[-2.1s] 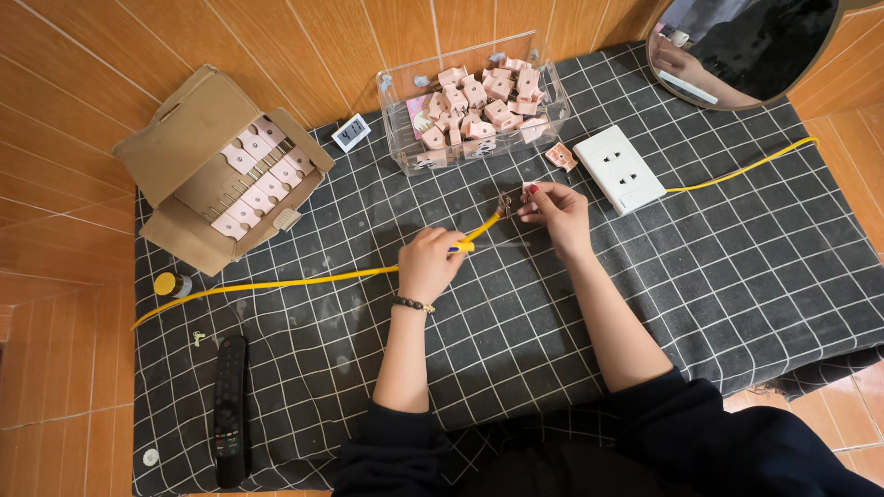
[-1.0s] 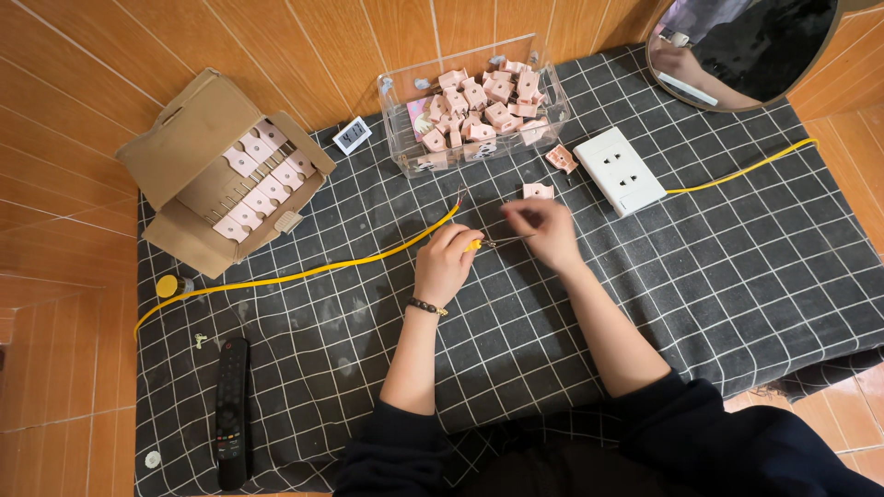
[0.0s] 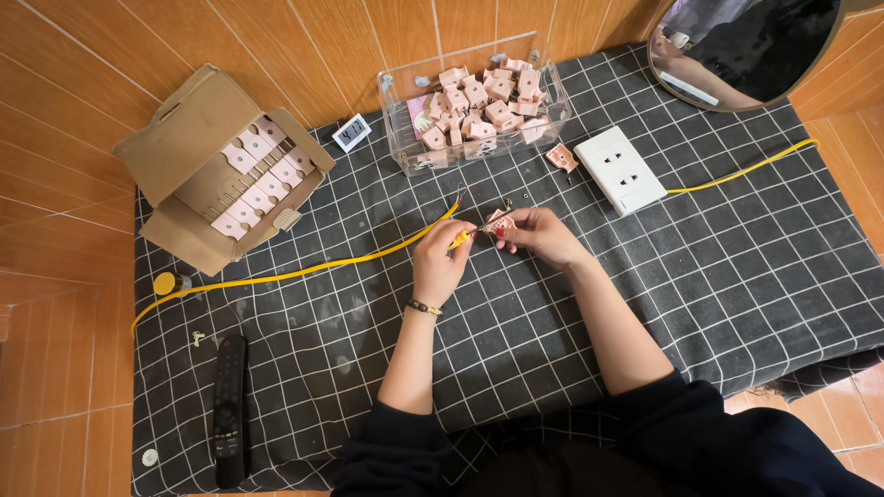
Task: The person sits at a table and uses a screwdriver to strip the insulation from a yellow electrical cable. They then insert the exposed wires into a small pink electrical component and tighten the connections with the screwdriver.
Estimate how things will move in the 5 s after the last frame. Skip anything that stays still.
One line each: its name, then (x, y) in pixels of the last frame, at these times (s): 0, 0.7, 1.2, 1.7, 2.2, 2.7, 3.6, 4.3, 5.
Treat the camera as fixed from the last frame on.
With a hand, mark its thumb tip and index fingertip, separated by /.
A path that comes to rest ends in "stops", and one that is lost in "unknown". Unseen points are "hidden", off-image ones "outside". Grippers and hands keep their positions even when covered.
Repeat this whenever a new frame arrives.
yellow-handled screwdriver: (466, 236) (474, 241) (474, 244) (474, 246) (437, 219) (469, 225) (470, 233) (474, 229) (478, 224)
pink plug base: (500, 224) (496, 242) (495, 240) (498, 241) (510, 215) (522, 206) (524, 202) stops
small metal plug prong: (482, 229) (485, 235) (484, 236) (485, 235) (497, 207) (513, 195) stops
left hand: (468, 235)/(473, 227) (473, 240)/(480, 233) (470, 243)/(480, 237) (469, 239)/(482, 236) (447, 222)/(432, 196) (468, 232)/(466, 219) (463, 232)/(465, 233) (470, 230)/(471, 223) (470, 231)/(479, 223)
right hand: (494, 232)/(490, 226) (488, 251)/(479, 237) (486, 250)/(477, 239) (485, 247)/(477, 237) (498, 217)/(492, 203) (513, 211)/(512, 196) (513, 208)/(512, 189) stops

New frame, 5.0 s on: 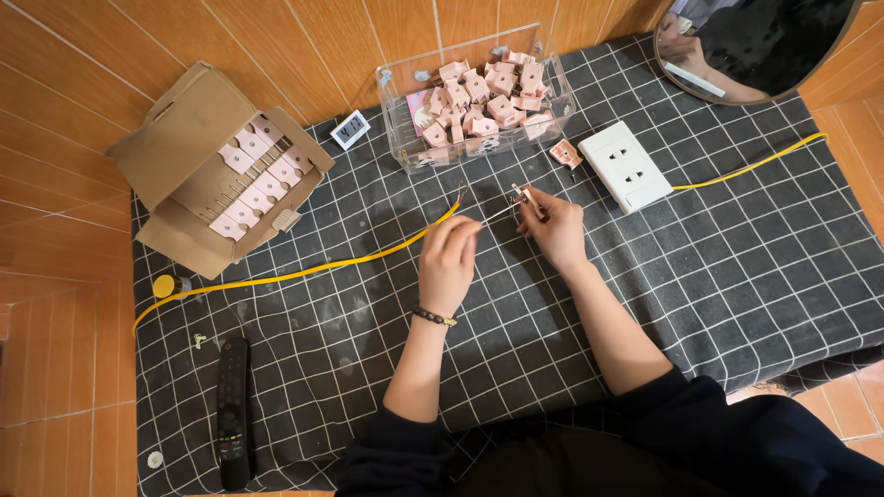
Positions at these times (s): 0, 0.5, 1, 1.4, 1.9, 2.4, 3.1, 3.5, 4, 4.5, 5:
yellow-handled screwdriver: (479, 225) (480, 229) (483, 226) (471, 223) (466, 223) (466, 224) (447, 238) (463, 243) (448, 231) (454, 235) (457, 236)
pink plug base: (530, 202) (533, 200) (533, 200) (533, 191) (521, 206) (507, 217) (511, 213) (516, 217) (505, 227) (497, 247) (497, 248)
small metal plug prong: (511, 202) (511, 202) (511, 202) (511, 202) hidden hidden hidden (496, 235) (483, 235) stops
small metal plug prong: (518, 189) (520, 187) (520, 186) (539, 175) hidden hidden hidden hidden hidden hidden hidden
left hand: (472, 232)/(480, 224) (473, 232)/(476, 219) (477, 236)/(482, 224) (465, 230)/(471, 218) (459, 225)/(463, 217) (459, 224)/(463, 216) (465, 226)/(472, 223) (491, 240)/(492, 225) (467, 233)/(469, 231) (475, 233)/(477, 231) (477, 235)/(479, 233)
right hand: (521, 206)/(518, 187) (523, 205)/(521, 186) (524, 203)/(521, 186) (535, 181)/(518, 187) (518, 195)/(505, 207) (500, 210)/(494, 226) (509, 203)/(498, 221) (518, 203)/(508, 223) (502, 220)/(500, 238) (494, 235)/(493, 256) (492, 245)/(493, 259)

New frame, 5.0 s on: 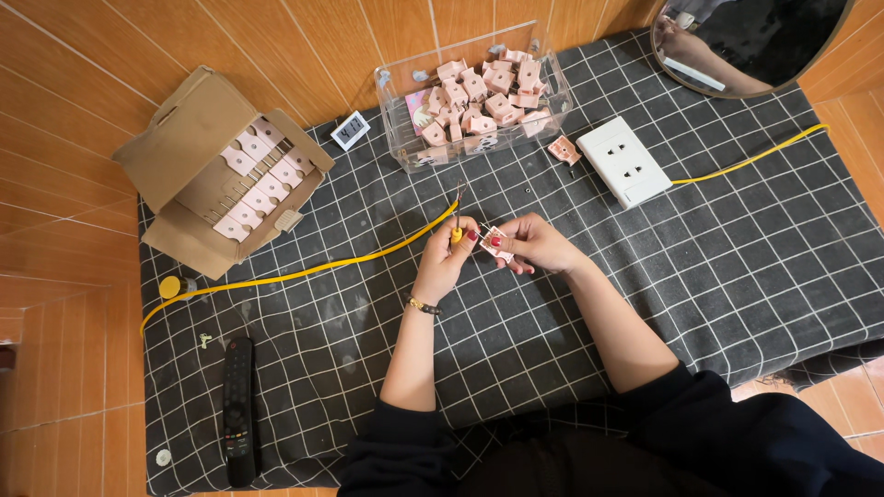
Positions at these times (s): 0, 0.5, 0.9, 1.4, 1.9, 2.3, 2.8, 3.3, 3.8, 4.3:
yellow-handled screwdriver: (456, 233) (455, 212) (464, 224) (462, 223) (462, 221) (468, 223) stops
pink plug base: (496, 244) (514, 205) (523, 194) (521, 193) (523, 192) (524, 192) (525, 192) (524, 191) (526, 191) (545, 176)
small metal plug prong: (483, 235) (508, 193) (518, 185) (514, 184) (516, 182) (517, 181) (517, 180) (516, 179) (516, 178) hidden
left hand: (475, 231)/(477, 229) (454, 229)/(446, 199) (458, 227)/(454, 223) (454, 222)/(453, 226) (452, 220)/(452, 225) (461, 223)/(458, 217) (471, 227)/(470, 214) (467, 225)/(473, 218) (462, 227)/(460, 209) (467, 225)/(469, 212)
right hand: (490, 241)/(492, 255) (512, 202)/(503, 204) (518, 196)/(514, 190) (513, 197)/(509, 189) (514, 195)/(512, 184) (517, 195)/(519, 182) (518, 196)/(520, 186) (522, 199)/(523, 192) (521, 196)/(522, 192) (545, 182)/(551, 176)

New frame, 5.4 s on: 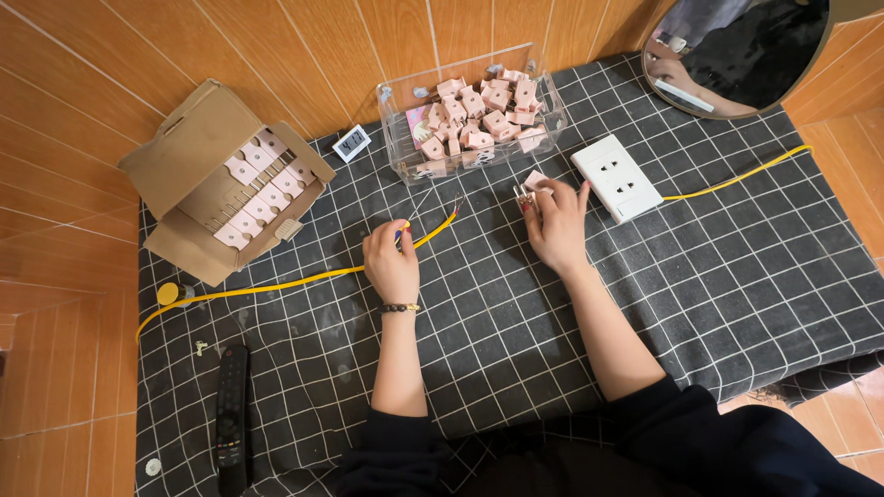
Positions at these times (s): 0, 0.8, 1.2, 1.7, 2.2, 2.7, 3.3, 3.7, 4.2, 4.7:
pink plug base: (526, 202) (515, 205) (492, 226) (495, 225) (488, 235) (483, 235) (457, 240) (475, 247) (482, 252) (481, 251)
pink plug cover: (536, 182) (515, 198) (475, 219) (466, 227) (481, 232) (481, 228) (457, 235) (475, 244) (482, 249) (481, 249)
small metal plug prong: (518, 192) hidden hidden (485, 211) hidden hidden hidden hidden hidden hidden
small metal plug prong: (524, 189) hidden hidden (496, 207) hidden hidden hidden hidden hidden hidden
left hand: (405, 231)/(403, 221) (421, 233)/(424, 225) (481, 246)/(465, 214) (474, 245)/(454, 214) (484, 252)/(473, 220) (488, 251)/(474, 220) (446, 229)/(448, 231) (469, 236)/(468, 239) (476, 240)/(479, 245) (477, 242)/(473, 242)
right hand: (525, 209)/(533, 203) (518, 216)/(519, 211) (487, 229)/(483, 229) (490, 223)/(484, 228) (488, 220)/(471, 230) (475, 238)/(470, 225) (535, 207)/(533, 199) (524, 211)/(525, 208) (486, 239)/(482, 245) (489, 233)/(478, 240)

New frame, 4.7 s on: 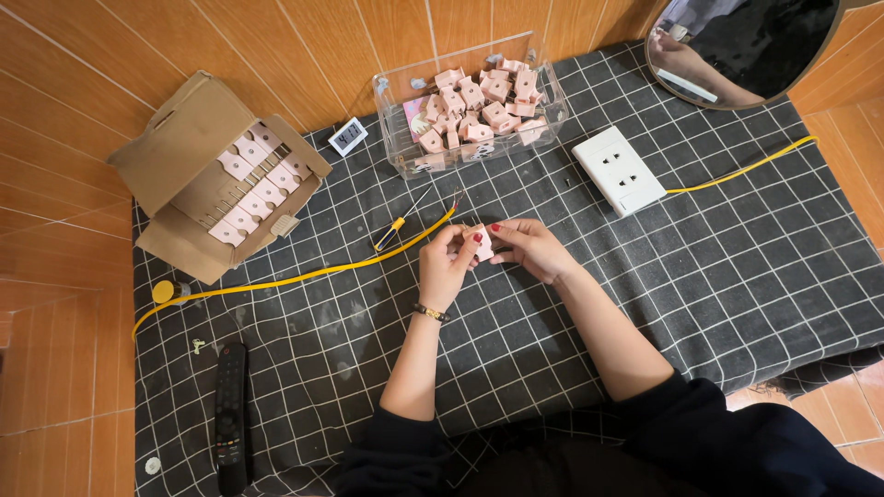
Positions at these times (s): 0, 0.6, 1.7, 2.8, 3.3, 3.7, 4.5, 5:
yellow-handled screwdriver: (398, 222) (398, 222) (398, 222) (398, 222) (398, 222) (398, 222) (403, 223) (458, 227)
pink plug base: (482, 244) (481, 243) (526, 204) (514, 201) (503, 208) (483, 228) (515, 200) (525, 193)
pink plug cover: (482, 243) (481, 240) (526, 201) (514, 199) (503, 205) (483, 224) (514, 197) (525, 190)
left hand: (477, 235)/(474, 235) (479, 235)/(472, 233) (457, 232)/(461, 227) (492, 249)/(494, 240) (485, 235)/(491, 232) (478, 231)/(480, 228) (399, 242)/(393, 222) (459, 234)/(453, 220)
right hand: (489, 227)/(478, 234) (474, 255)/(472, 243) (523, 211)/(519, 204) (508, 207)/(510, 200) (497, 214)/(500, 206) (477, 239)/(479, 224) (510, 208)/(512, 198) (519, 199)/(522, 192)

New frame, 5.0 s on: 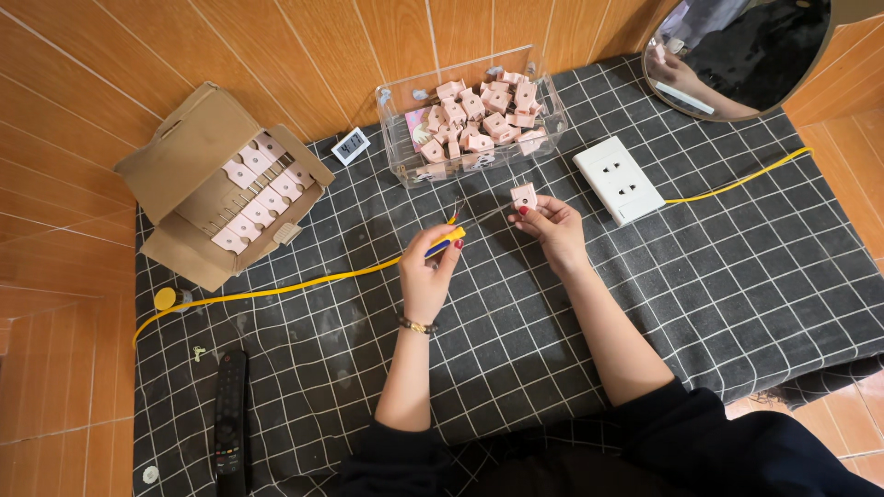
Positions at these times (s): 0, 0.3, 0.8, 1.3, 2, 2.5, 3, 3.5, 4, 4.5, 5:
yellow-handled screwdriver: (457, 233) (469, 238) stops
left hand: (459, 240)/(453, 227) (471, 247)/(467, 231) (478, 251)/(472, 239) (474, 246)/(471, 240) (466, 243)/(462, 237) (476, 247)/(468, 238) (473, 246)/(474, 243) (476, 249)/(479, 233) (469, 245)/(474, 236) (464, 241)/(457, 221) (459, 244)/(458, 222)

